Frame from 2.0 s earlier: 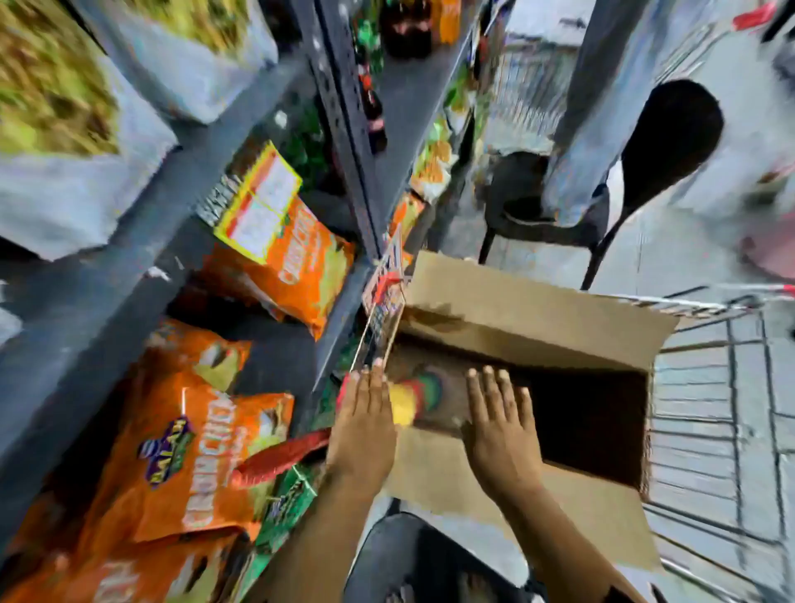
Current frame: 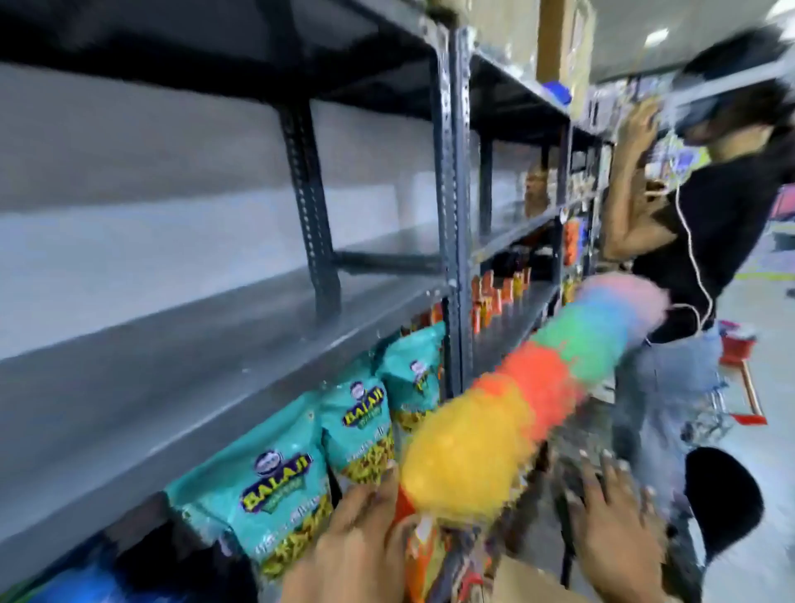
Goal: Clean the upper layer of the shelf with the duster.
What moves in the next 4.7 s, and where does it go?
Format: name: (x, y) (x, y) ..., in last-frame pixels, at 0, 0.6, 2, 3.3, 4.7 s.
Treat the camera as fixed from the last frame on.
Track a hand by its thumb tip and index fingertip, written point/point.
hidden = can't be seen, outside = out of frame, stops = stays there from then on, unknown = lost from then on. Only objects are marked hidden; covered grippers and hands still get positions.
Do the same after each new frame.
rainbow feather duster with red handle: (478, 448) (132, 395) (139, 340) hidden hidden
left hand: (417, 505)/(396, 460) (88, 435)/(76, 394) (110, 337)/(83, 353) unknown
right hand: (572, 497)/(584, 467) (359, 323)/(376, 289) (260, 272)/(319, 232) outside unknown

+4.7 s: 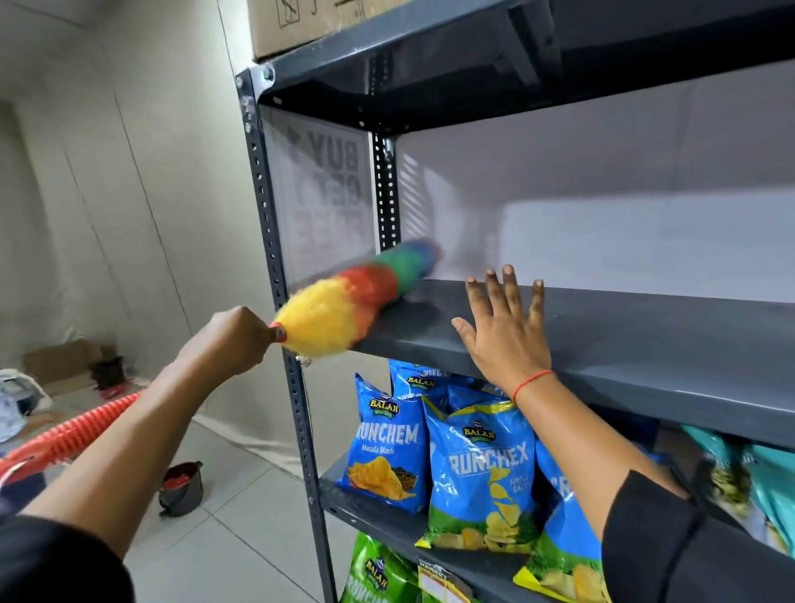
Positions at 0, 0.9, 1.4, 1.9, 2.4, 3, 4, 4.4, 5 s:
rainbow feather duster with red handle: (301, 323) (394, 329) (420, 322) (279, 326) (231, 318) (294, 311) (616, 313) (756, 331) outside
left hand: (272, 332)/(245, 360) (373, 324)/(366, 332) (405, 315)/(392, 327) (269, 322)/(251, 330) (223, 313)/(199, 327) (275, 309)/(273, 311) (611, 305)/(597, 309) (743, 321)/(705, 330) outside
right hand: (455, 316)/(474, 273) (496, 288)/(530, 246) (601, 284)/(648, 242) (448, 302)/(478, 265) (438, 305)/(465, 268) (459, 299)/(482, 267) outside outside outside

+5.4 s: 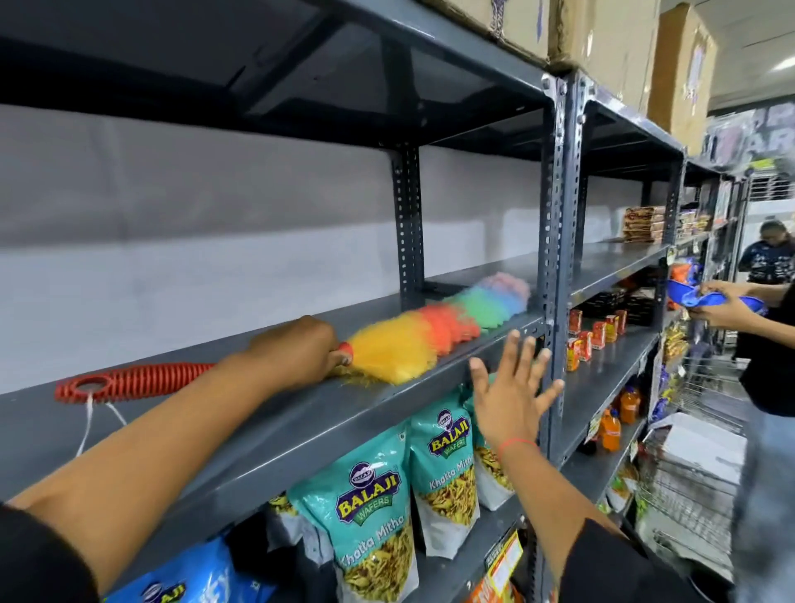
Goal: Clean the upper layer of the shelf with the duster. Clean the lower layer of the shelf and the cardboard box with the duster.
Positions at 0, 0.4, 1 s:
rainbow feather duster with red handle: (354, 353) (377, 420) outside
left hand: (347, 351)/(320, 361) (371, 412)/(350, 396) outside
right hand: (479, 357)/(518, 331) (623, 405)/(665, 423) outside

